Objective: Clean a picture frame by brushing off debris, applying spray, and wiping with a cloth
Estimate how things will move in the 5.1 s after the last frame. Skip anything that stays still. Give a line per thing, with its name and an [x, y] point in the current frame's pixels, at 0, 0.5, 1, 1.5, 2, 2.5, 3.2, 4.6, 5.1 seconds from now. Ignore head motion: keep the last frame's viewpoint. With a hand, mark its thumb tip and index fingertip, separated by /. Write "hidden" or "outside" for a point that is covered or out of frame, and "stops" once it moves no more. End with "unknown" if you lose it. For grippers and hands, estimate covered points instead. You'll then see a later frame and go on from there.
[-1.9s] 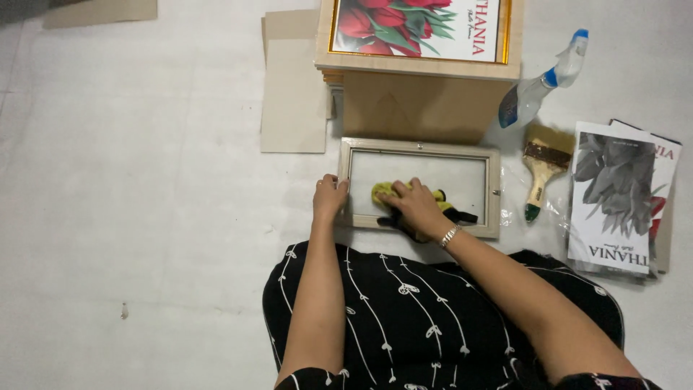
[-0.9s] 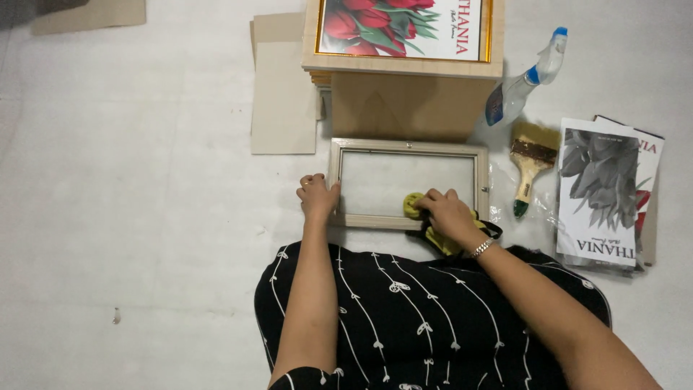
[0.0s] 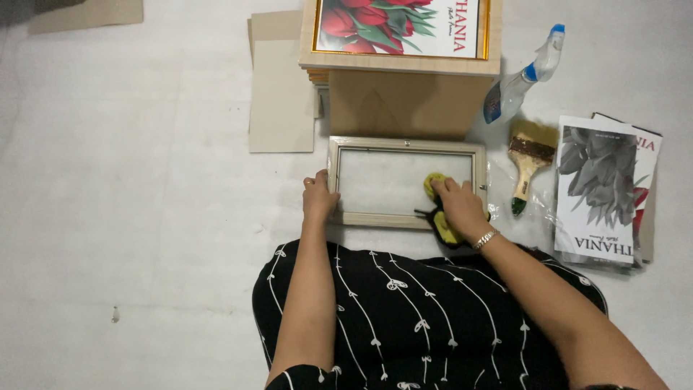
yellow and black cloth: [444, 212] [442, 212] [446, 191] [447, 224] [445, 187] [448, 226] [448, 223] [403, 216] [405, 185]
right hand: [449, 203]/[433, 182] [448, 197]/[443, 179] [457, 167]/[459, 153] [461, 205]/[463, 195] [455, 168]/[467, 156] [456, 208]/[462, 200] [438, 222]/[425, 209] [378, 215]/[368, 207] [389, 178]/[376, 165]

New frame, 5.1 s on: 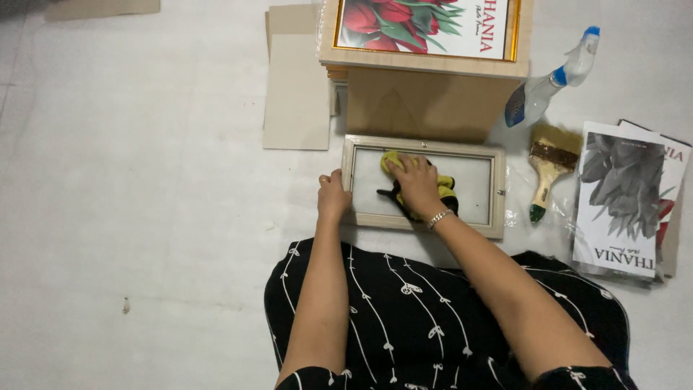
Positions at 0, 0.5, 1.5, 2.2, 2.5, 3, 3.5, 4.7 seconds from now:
yellow and black cloth: [417, 185] [407, 181] [395, 182] [386, 174] [393, 183] [466, 201] [387, 198] [394, 212]
right hand: [400, 177]/[388, 164] [384, 176]/[376, 161] [377, 173]/[365, 158] [371, 162]/[361, 154] [384, 167]/[375, 157] [479, 180]/[485, 164] [387, 176]/[390, 157] [389, 191]/[384, 182]

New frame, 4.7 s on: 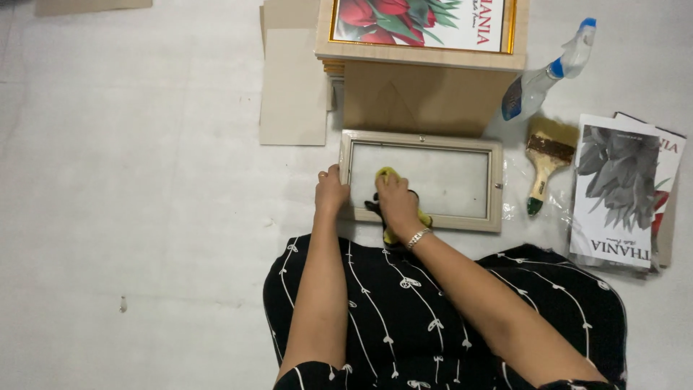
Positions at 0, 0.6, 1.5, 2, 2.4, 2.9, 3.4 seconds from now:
yellow and black cloth: [393, 208] [461, 217] [397, 219] [488, 227] [402, 220] [417, 224] [458, 221]
right hand: [388, 187]/[382, 178] [466, 207]/[455, 193] [390, 203]/[381, 202] [487, 210]/[476, 210] [393, 205]/[385, 203] [415, 208]/[403, 204] [457, 204]/[445, 193]

